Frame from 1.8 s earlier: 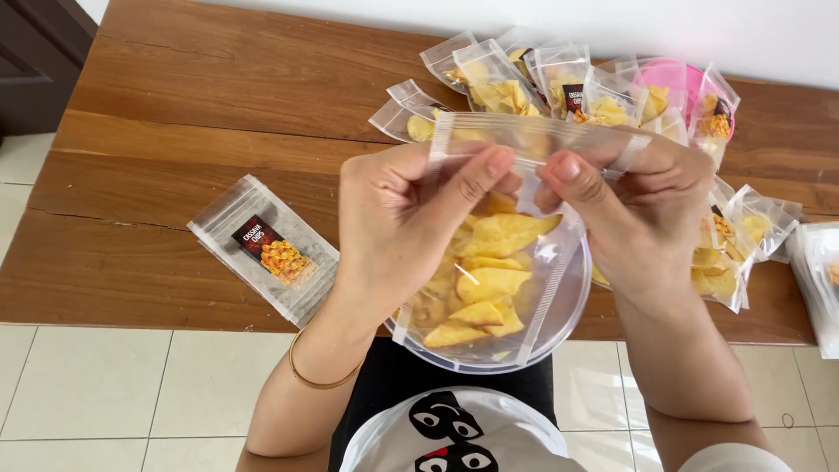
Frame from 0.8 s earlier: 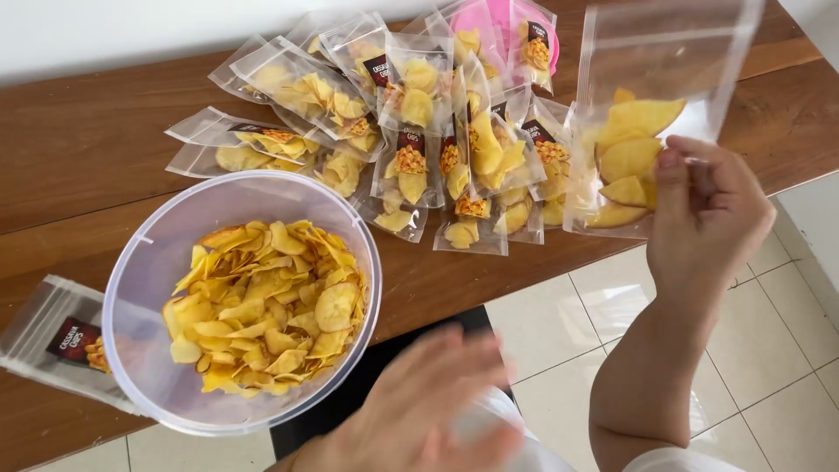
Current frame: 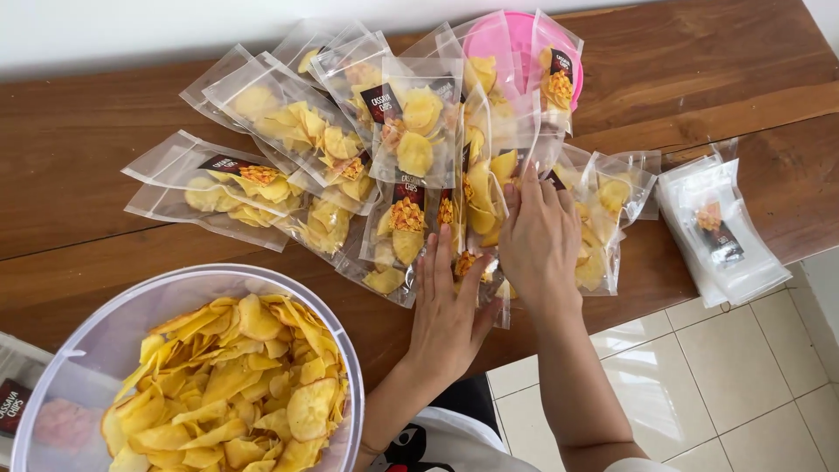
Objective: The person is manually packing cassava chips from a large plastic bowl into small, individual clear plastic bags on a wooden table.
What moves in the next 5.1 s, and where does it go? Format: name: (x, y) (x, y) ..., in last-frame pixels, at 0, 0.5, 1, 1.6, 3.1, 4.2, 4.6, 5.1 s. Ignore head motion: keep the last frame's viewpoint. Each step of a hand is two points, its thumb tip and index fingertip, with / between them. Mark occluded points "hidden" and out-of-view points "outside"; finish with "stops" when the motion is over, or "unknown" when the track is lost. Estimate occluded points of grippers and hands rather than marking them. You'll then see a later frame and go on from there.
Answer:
clear zip bag of cassava chips: (509, 190) (491, 204) stops
clear zip bag with cassava chips label: (16, 404) (16, 404) (16, 404) (16, 404) outside outside outside outside
left hand: (502, 299)/(488, 260) outside outside outside outside outside outside outside
right hand: (515, 188)/(527, 170) outside/(710, 451) unknown

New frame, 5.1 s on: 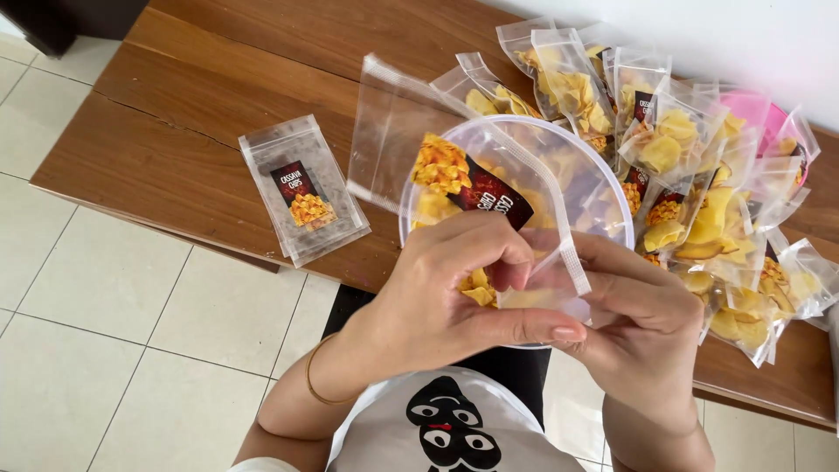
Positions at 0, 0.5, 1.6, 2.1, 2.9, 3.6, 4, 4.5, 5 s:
clear zip bag with cassava chips label: (472, 187) (468, 183) (415, 187) (354, 232) (391, 189) (448, 166) (443, 164) (421, 155) (405, 168)
handful of cassava chips: hidden hidden hidden hidden (541, 195) (579, 219) (544, 173) hidden hidden
left hand: (570, 339)/(504, 298) (560, 257)/(522, 272) (569, 188)/(637, 194) (419, 239)/(416, 176) (481, 217)/(445, 131) (512, 186)/(588, 123) (542, 229)/(556, 82) (507, 193)/(467, 70) (497, 209)/(476, 95)
right hand: (551, 336)/(534, 298) (563, 249)/(566, 247) (528, 244)/(556, 113) (516, 220)/(498, 183) (518, 200)/(531, 196) (592, 214)/(602, 230) (589, 182)/(583, 130) (533, 182)/(536, 166) (512, 210)/(517, 211)

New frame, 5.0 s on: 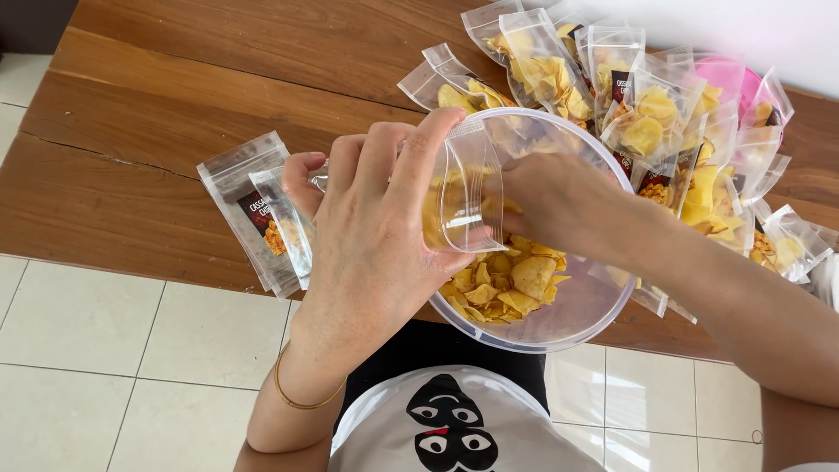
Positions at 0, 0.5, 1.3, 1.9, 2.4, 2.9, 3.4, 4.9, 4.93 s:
clear zip bag with cassava chips label: (380, 203) (398, 197) (422, 190) (434, 153) (442, 169) (537, 302) (581, 298) (770, 250) (761, 245)
long cassava chips: hidden (592, 190) (576, 193) (559, 189) hidden hidden hidden hidden hidden
left hand: (485, 233)/(451, 122) (500, 241)/(512, 122) (482, 209)/(562, 101) (549, 151)/(594, 114) (588, 182)/(605, 111) (615, 218)/(557, 228) (659, 244)/(654, 232) (737, 238)/(785, 205) (731, 237)/(782, 204)
right hand: (498, 219)/(504, 219) (628, 207)/(621, 148) (625, 218)/(611, 137) (568, 219)/(620, 199) (610, 293)/(526, 263) (660, 225)/(640, 231) (724, 231)/(686, 252) (818, 243)/(834, 243) (810, 234)/(823, 235)

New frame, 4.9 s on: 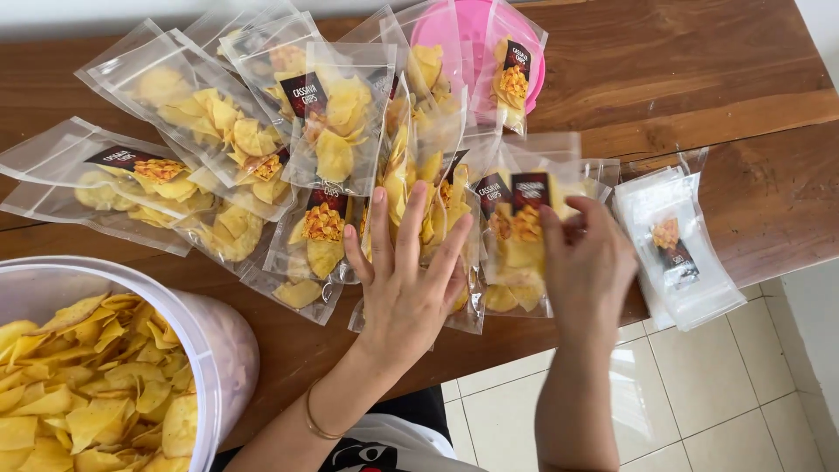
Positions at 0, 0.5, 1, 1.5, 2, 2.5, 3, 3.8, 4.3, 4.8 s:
clear zip bag with cassava chips label: (531, 220) (468, 202) (468, 202) (468, 202) (468, 202) (468, 202) (468, 202) (468, 202) (468, 202) hidden
left hand: (460, 249)/(469, 212) outside/(485, 469) outside outside outside outside outside outside outside outside
right hand: (546, 212)/(566, 203) (647, 292)/(647, 282) outside outside outside outside outside outside outside outside

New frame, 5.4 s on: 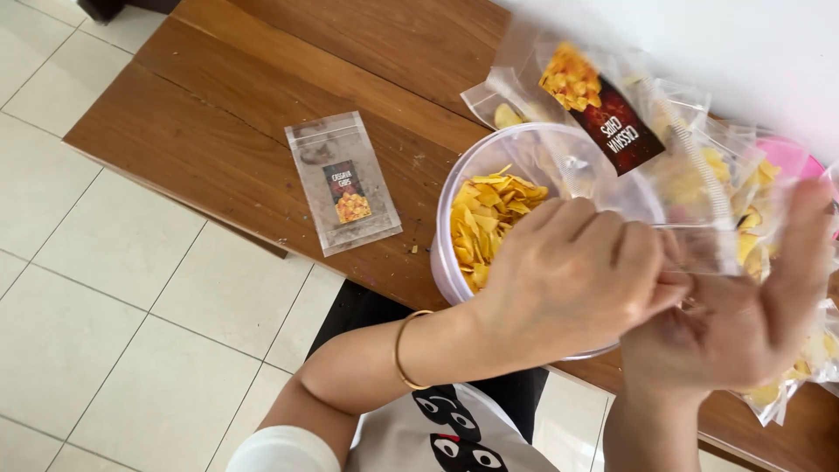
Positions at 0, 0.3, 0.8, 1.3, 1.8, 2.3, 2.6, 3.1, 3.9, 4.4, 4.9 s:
clear zip bag with cassava chips label: (613, 125) (624, 172) (497, 224) (454, 188) (395, 231) (429, 232) (430, 219) (445, 142) (484, 161) (449, 168) (421, 169)
left hand: (695, 256)/(619, 275) (695, 283)/(636, 307) (640, 227)/(693, 258) (575, 250)/(612, 224) (445, 252)/(432, 198) (465, 264)/(463, 175) (464, 242)/(458, 165) (482, 175)/(550, 98) (550, 235)/(564, 100) (484, 220)/(506, 113) (478, 227)/(511, 112)
right hand: (697, 217)/(686, 253) (707, 263)/(665, 276) (602, 296)/(633, 303) (547, 263)/(555, 219) (511, 295)/(481, 210) (482, 292)/(462, 245) (501, 277)/(500, 269) (631, 225)/(606, 213) (676, 143)/(666, 126) (543, 240)/(557, 188) (591, 242)/(589, 213)

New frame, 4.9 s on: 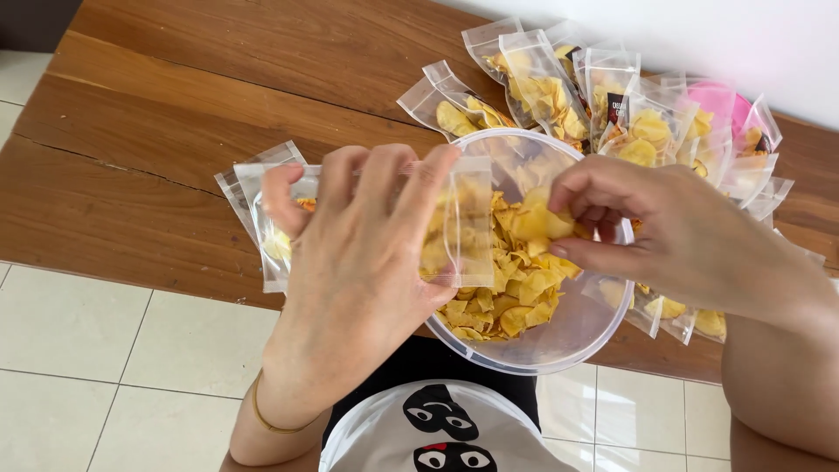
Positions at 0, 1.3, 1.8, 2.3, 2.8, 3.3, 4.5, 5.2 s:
clear zip bag with cassava chips label: (370, 223) (429, 210) (378, 214) (407, 210) (426, 201) (410, 204) (420, 219) (378, 212)
small bunch of cassava chips: hidden hidden hidden hidden hidden hidden (507, 226) (450, 225)
left hand: (443, 267)/(451, 153) (517, 265)/(504, 136) (461, 249)/(454, 143) (514, 258)/(471, 136) (512, 259)/(455, 122) (490, 240)/(450, 122) (496, 264)/(499, 148) (438, 244)/(447, 143)
right hand: (559, 256)/(551, 227) (587, 211)/(584, 170) (540, 237)/(495, 178) (616, 165)/(710, 117) (611, 166)/(609, 154) (496, 278)/(486, 264) (547, 230)/(530, 224) (517, 317)/(525, 293)

